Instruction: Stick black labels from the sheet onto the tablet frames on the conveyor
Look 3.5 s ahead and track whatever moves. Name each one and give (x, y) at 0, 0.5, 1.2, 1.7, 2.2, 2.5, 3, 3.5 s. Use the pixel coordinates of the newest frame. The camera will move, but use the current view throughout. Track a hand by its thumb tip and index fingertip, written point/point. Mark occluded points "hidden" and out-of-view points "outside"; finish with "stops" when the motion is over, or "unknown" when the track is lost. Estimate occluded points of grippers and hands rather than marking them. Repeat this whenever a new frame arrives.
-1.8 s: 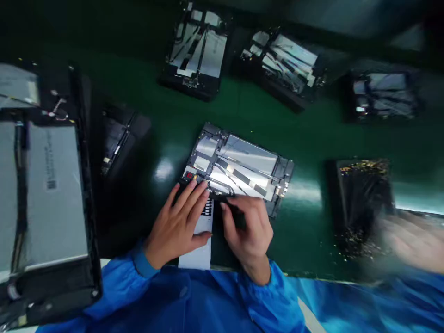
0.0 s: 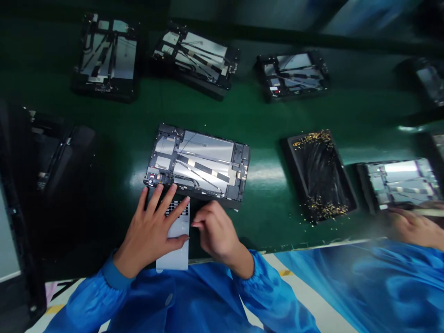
left hand: (185, 232)/(189, 199) (197, 224)/(210, 198) (199, 221)/(212, 195) (201, 219)/(215, 195) stops
right hand: (202, 217)/(193, 223) (223, 196)/(215, 200) (223, 196)/(215, 197) (224, 201)/(219, 197) (225, 199)/(220, 198) (226, 198)/(221, 199) (227, 201)/(222, 198) (231, 206)/(222, 194)

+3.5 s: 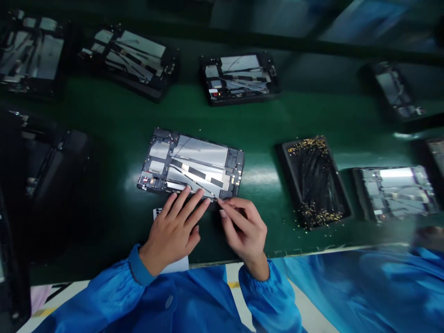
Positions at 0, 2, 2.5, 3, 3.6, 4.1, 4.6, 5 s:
white sheet of black labels: (171, 240) hidden hidden (148, 248) (158, 252) (158, 251) (169, 243) (172, 241)
black tablet frame with silver panel: (130, 60) (130, 60) (165, 104) (210, 162) (199, 173) stops
left hand: (195, 223)/(210, 199) (166, 222)/(165, 191) (175, 216)/(173, 187) (159, 250)/(152, 221) (170, 252)/(160, 215) (169, 243)/(160, 212) (178, 247)/(176, 213) (183, 249)/(175, 199)

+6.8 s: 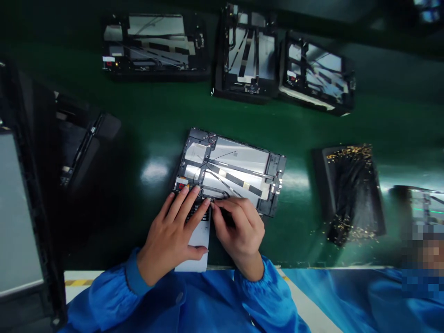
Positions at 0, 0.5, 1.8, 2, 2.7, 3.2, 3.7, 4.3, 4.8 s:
white sheet of black labels: (195, 240) (190, 235) (191, 232) stops
left hand: (203, 244)/(208, 200) (198, 231)/(193, 198) (219, 235)/(241, 211) (224, 232)/(241, 208) (225, 232)/(248, 208) (225, 232)/(249, 208) stops
right hand: (215, 203)/(213, 205) (194, 235)/(186, 236) (260, 214)/(252, 216) (260, 213)/(253, 216) (258, 216)/(254, 216) (257, 216)/(254, 216) (258, 215)/(257, 217) (259, 215)/(259, 217) (263, 218)/(263, 217)

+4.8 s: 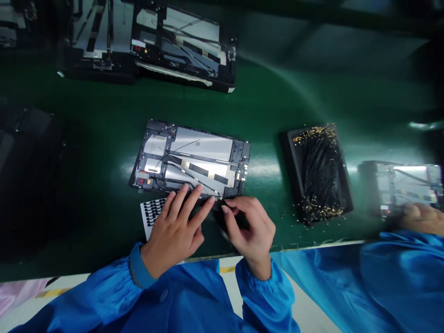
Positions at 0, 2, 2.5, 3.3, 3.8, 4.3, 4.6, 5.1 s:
white sheet of black labels: (157, 226) (156, 241) (156, 246) (155, 238) (156, 236) (158, 236) (156, 237) (152, 253)
black tablet frame with silver panel: (191, 161) hidden hidden (200, 166) (182, 177) stops
left hand: (197, 223)/(214, 197) (177, 220)/(179, 204) (179, 220)/(179, 204) (181, 227)/(200, 237) (188, 235)/(205, 251) (189, 238)/(204, 252) (190, 239)/(202, 249) (172, 223)/(172, 210)

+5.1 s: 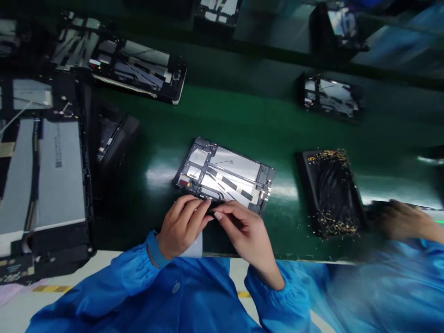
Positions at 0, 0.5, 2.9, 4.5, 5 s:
black tablet frame with loose cable: (331, 95) (331, 95) (161, 82) hidden outside
left hand: (207, 214)/(210, 202) (207, 214)/(213, 211) unknown
right hand: (214, 211)/(210, 214) (223, 214)/(212, 202) (144, 95)/(140, 44) unknown

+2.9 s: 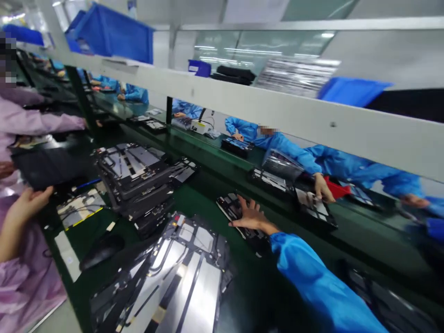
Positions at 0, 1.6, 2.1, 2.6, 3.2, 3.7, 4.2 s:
black tablet frame with loose cable: (243, 223) hidden (192, 297) (169, 279) stops

